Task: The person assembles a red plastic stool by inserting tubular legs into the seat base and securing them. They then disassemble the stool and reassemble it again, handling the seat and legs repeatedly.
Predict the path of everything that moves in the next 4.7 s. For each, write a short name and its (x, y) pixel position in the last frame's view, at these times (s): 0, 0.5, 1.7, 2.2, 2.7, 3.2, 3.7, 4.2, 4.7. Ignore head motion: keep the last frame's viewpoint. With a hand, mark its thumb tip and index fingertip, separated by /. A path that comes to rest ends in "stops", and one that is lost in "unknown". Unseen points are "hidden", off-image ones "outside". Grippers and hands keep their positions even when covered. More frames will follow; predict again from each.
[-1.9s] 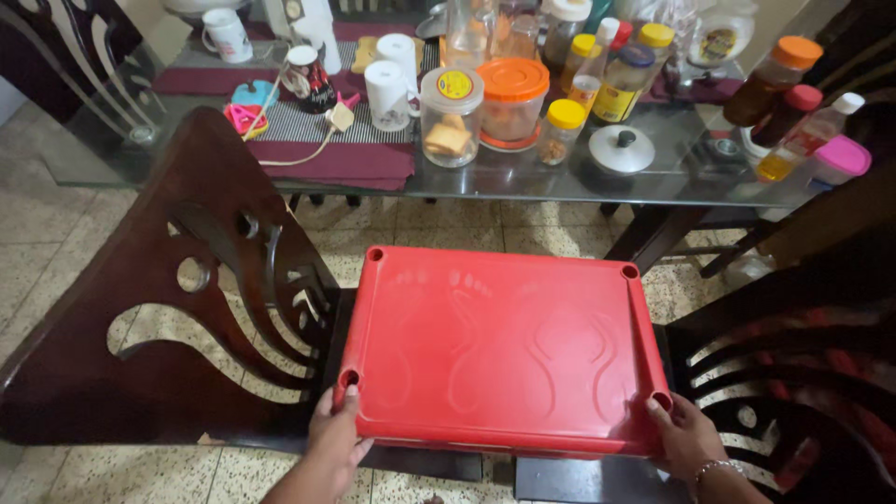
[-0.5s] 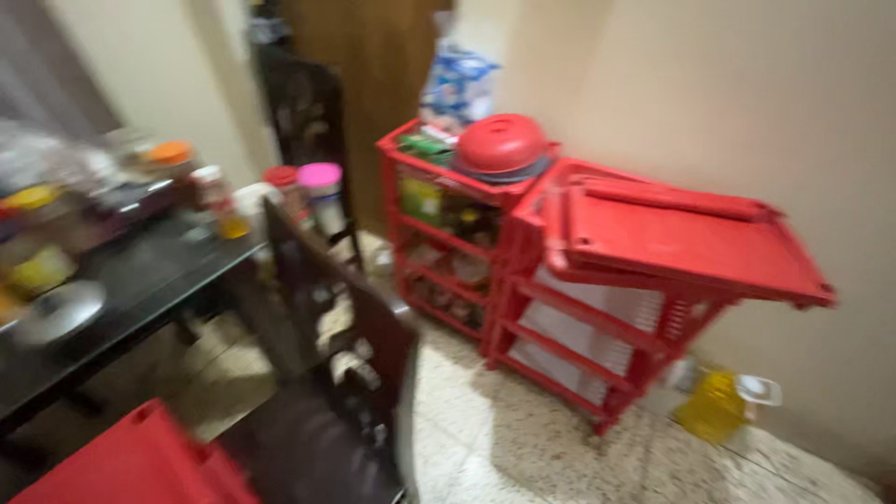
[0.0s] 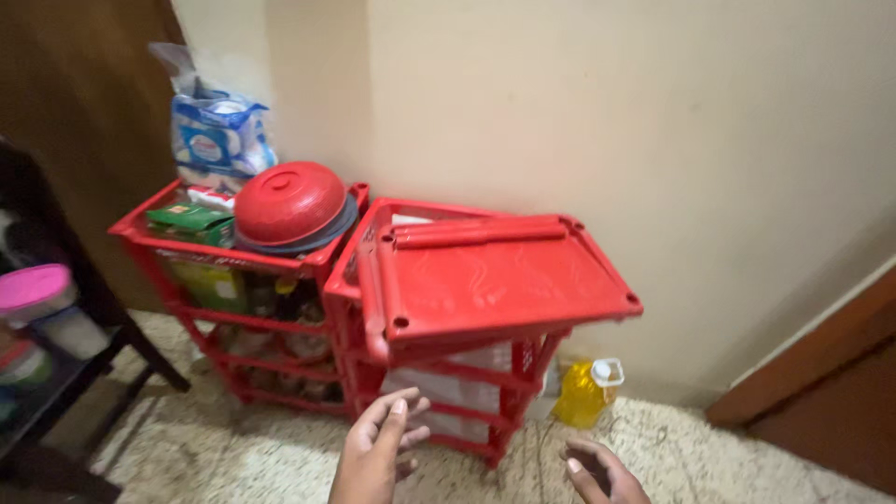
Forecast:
red plastic tray-shaped seat: (504, 280) (504, 280) (504, 280) (504, 280) (483, 278) (490, 270) (372, 204) hidden hidden
red plastic tube leg: (479, 230) (479, 230) (512, 245) (508, 245) (558, 247) (616, 254) (545, 341) outside outside
red plastic tube leg: (479, 238) (479, 238) hidden (491, 244) (542, 248) (598, 241) (534, 329) outside outside
bunch of red plastic tube legs: (479, 239) (479, 239) (455, 244) (483, 246) (535, 250) (585, 232) (530, 312) (406, 492) outside
left hand: (401, 401)/(413, 394) (447, 246)/(423, 217) (463, 257)/(432, 241) (470, 209)/(449, 231) (403, 298)/(364, 301) (405, 295)/(386, 280) (279, 341)/(240, 318) unknown
right hand: (571, 459)/(569, 442) (538, 274)/(543, 251) (520, 262)/(522, 243) (494, 239)/(475, 242) (537, 254)/(530, 255) (584, 244)/(579, 239) (536, 213)/(524, 208) unknown

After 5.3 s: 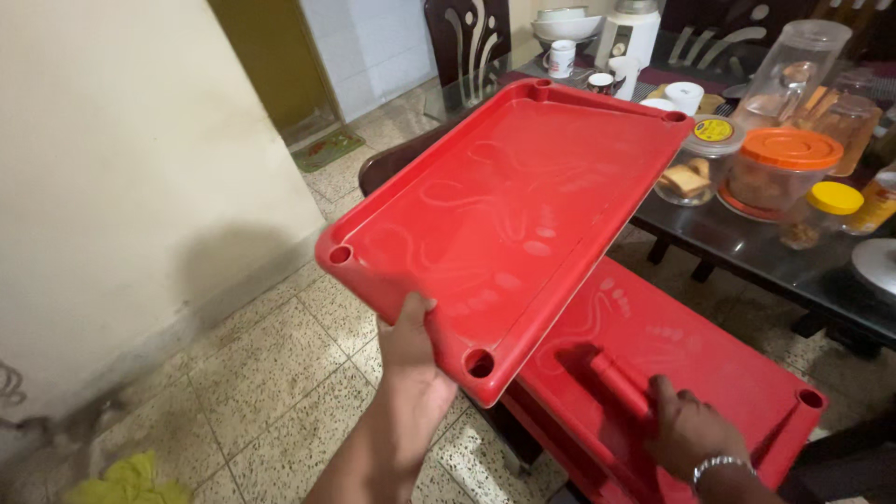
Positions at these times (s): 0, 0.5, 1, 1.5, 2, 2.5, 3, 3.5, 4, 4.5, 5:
red plastic tray-shaped seat: (511, 217) (549, 213) (547, 210) (557, 207) (580, 208) (694, 278) (734, 291) (719, 290) (617, 278) (565, 291) (546, 292)
red plastic tube leg: hidden hidden (698, 376) (695, 380) (681, 370) stops
bunch of red plastic tube legs: (630, 392) (623, 409) (659, 413) (672, 421) (698, 424) stops
left hand: (431, 291)/(425, 267) (454, 256)/(457, 241) (448, 244)/(453, 227) (444, 242)/(449, 224) (452, 244)/(460, 227) (519, 281)/(518, 280) (677, 334)/(658, 242) (618, 386)/(584, 338) (562, 361)/(600, 309) (531, 347)/(566, 303) (503, 334)/(548, 289)
right hand: (650, 437)/(661, 387) (634, 429)/(651, 371) (671, 424)/(690, 372) (702, 407)/(720, 376) (760, 324)/(737, 319) (869, 388)/(833, 375) (847, 378)/(846, 364) (794, 353)/(813, 326) (667, 314)/(661, 307) (614, 303)/(610, 305) (650, 358)/(637, 343)

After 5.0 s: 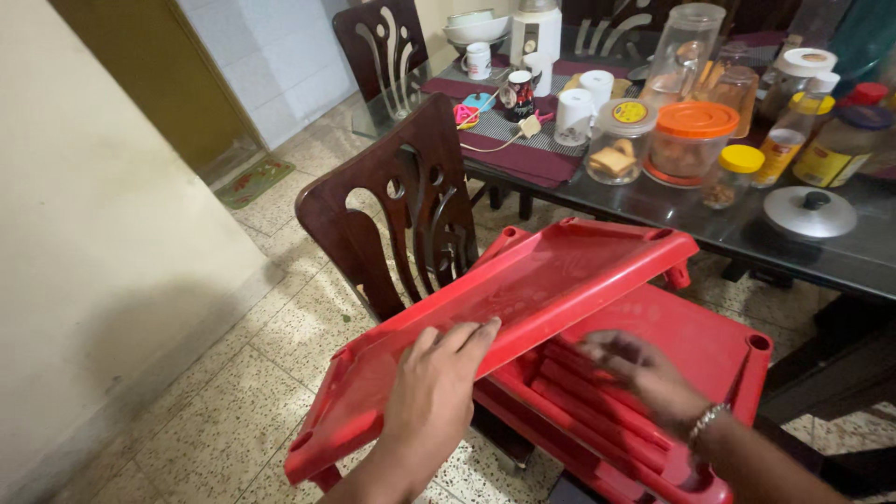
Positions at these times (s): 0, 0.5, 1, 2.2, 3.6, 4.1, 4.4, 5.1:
red plastic tray-shaped seat: (490, 322) (501, 310) (489, 315) (488, 283) (486, 291) (510, 308) (512, 300) (507, 300)
red plastic tube leg: (616, 371) (626, 357) (760, 331) (782, 304) (770, 385) (765, 349) (771, 352) (773, 370)
left hand: (455, 372)/(492, 318) (455, 370)/(491, 313) (439, 365)/(480, 313) (625, 220)/(672, 187) (649, 272)/(710, 232) (642, 278)/(710, 233) (636, 292)/(712, 245) (642, 275)/(699, 232)
right hand: (605, 357)/(592, 342) (641, 362)/(647, 353) (738, 362)/(745, 336) (779, 307)/(780, 269) (790, 331)/(733, 333) (720, 335)/(777, 295) (731, 330)/(754, 313) (727, 398)/(777, 386)

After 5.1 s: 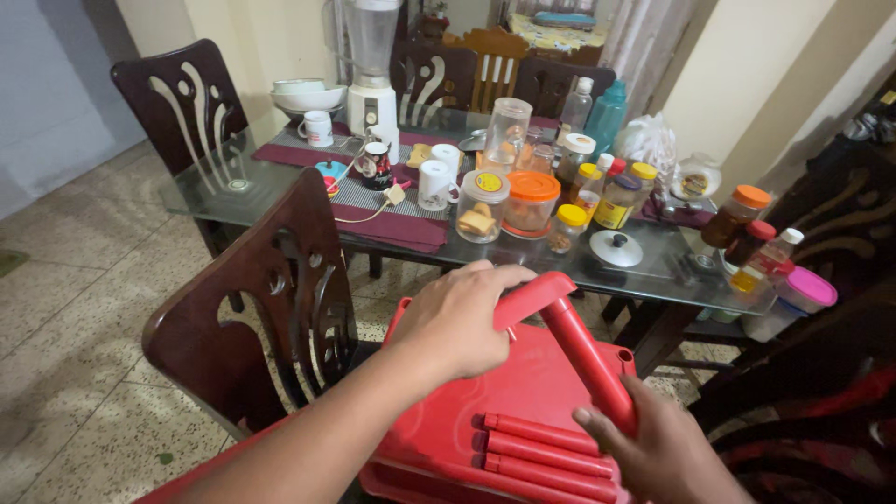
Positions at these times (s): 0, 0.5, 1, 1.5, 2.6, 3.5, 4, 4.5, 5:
red plastic tray-shaped seat: (378, 395) (350, 408) (365, 411) (357, 415) (340, 380) (367, 323) (292, 289) (302, 191) (402, 224)
red plastic tube leg: (599, 381) (604, 405) (603, 422) (608, 399) (600, 376) (521, 310) (479, 259) (484, 209) (241, 352)
red plastic tube leg: (546, 433) (546, 433) (546, 433) (546, 433) (546, 433) (546, 433) (501, 409) (548, 338) (596, 145)
left hand: (498, 336)/(531, 285) (501, 352)/(545, 301) (517, 368)/(553, 318) (515, 360)/(547, 308) (481, 309)/(515, 257) (377, 252)/(412, 197) (281, 203)/(316, 124) (229, 116)/outside (266, 196)/(241, 123)
right hand: (576, 414)/(602, 388) (586, 472)/(610, 474) (580, 355)/(571, 366) (598, 378)/(595, 393) (540, 322)/(544, 294) (607, 301)/(596, 303) (533, 423)/(533, 392) (551, 338)/(551, 302) (550, 239)/(540, 200)

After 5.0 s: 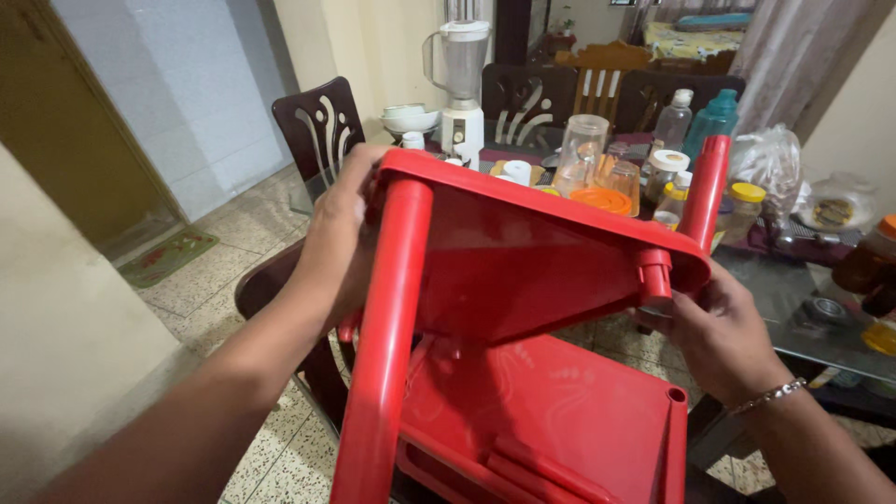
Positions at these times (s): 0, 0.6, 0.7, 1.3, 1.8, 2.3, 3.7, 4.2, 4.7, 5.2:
red plastic tray-shaped seat: (518, 259) (454, 289) (452, 292) (474, 294) (475, 331) (508, 326) (525, 415) (522, 420) (518, 420) (519, 433)
red plastic tube leg: (385, 343) (269, 373) (244, 408) (289, 436) (361, 454) (450, 500) outside outside outside outside
red plastic tube leg: (700, 217) (668, 189) (652, 190) (823, 261) hidden outside hidden hidden hidden outside
left hand: (417, 226)/(410, 172) (403, 191)/(453, 105) (490, 231)/(504, 158) (538, 243)/(553, 202) (560, 264)/(568, 223) (614, 279)/(629, 230) (640, 349)/(651, 283) (635, 357)/(638, 280) (634, 356)/(631, 273) (640, 375)/(638, 281)
right hand: (666, 291)/(658, 250) (602, 276)/(606, 243) (586, 277)/(591, 246) (647, 308)/(680, 220) (730, 353)/(736, 337) (693, 364)/(708, 261) (694, 348)/(691, 306) (674, 365)/(703, 373) (713, 407)/(742, 414) (693, 428)/(738, 447)

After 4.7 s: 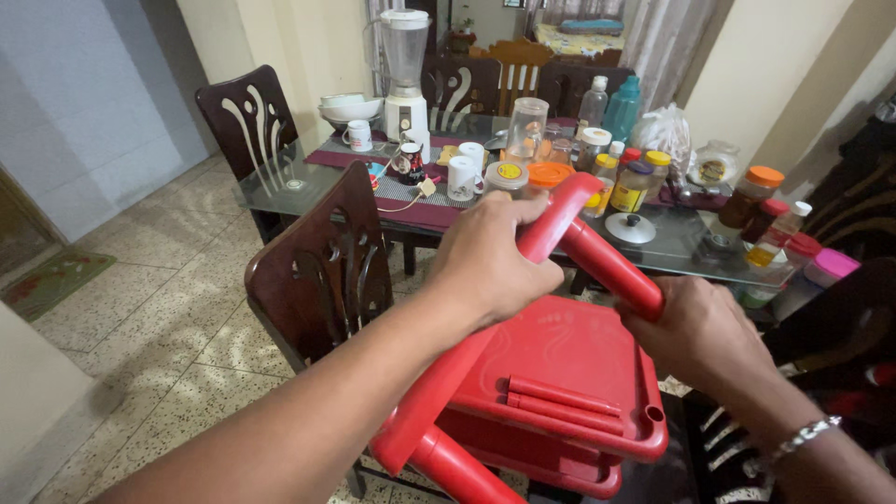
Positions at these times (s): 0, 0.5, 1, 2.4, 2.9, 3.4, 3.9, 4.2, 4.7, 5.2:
red plastic tray-shaped seat: (462, 343) (464, 354) (460, 365) (458, 306) (467, 281) (535, 293) (523, 276) (509, 282) stops
red plastic tube leg: (469, 476) (460, 476) (462, 479) (548, 463) (616, 386) (754, 357) (769, 319) (738, 298) (706, 224) (676, 218)
red plastic tube leg: (647, 294) (646, 310) (613, 269) (647, 218) (643, 151) (653, 313) (652, 319) (642, 325) (612, 269) (640, 297)
left hand: (551, 270)/(545, 203) (557, 286)/(551, 210) (569, 291)/(558, 213) (547, 199)/(532, 133) (566, 125)/(542, 101) (476, 421)/(465, 287) (446, 314)/(434, 292) (480, 275)/(463, 258) (473, 249)/(472, 238) (466, 257)/(455, 246)
right hand: (617, 311)/(638, 314) (603, 331)/(637, 340) (575, 266)/(595, 239) (652, 301)/(680, 233) (566, 403)/(615, 369) (709, 350)/(730, 378) (730, 287)/(736, 322) (707, 264)/(709, 279) (612, 313)/(619, 302) (553, 433)/(550, 390)

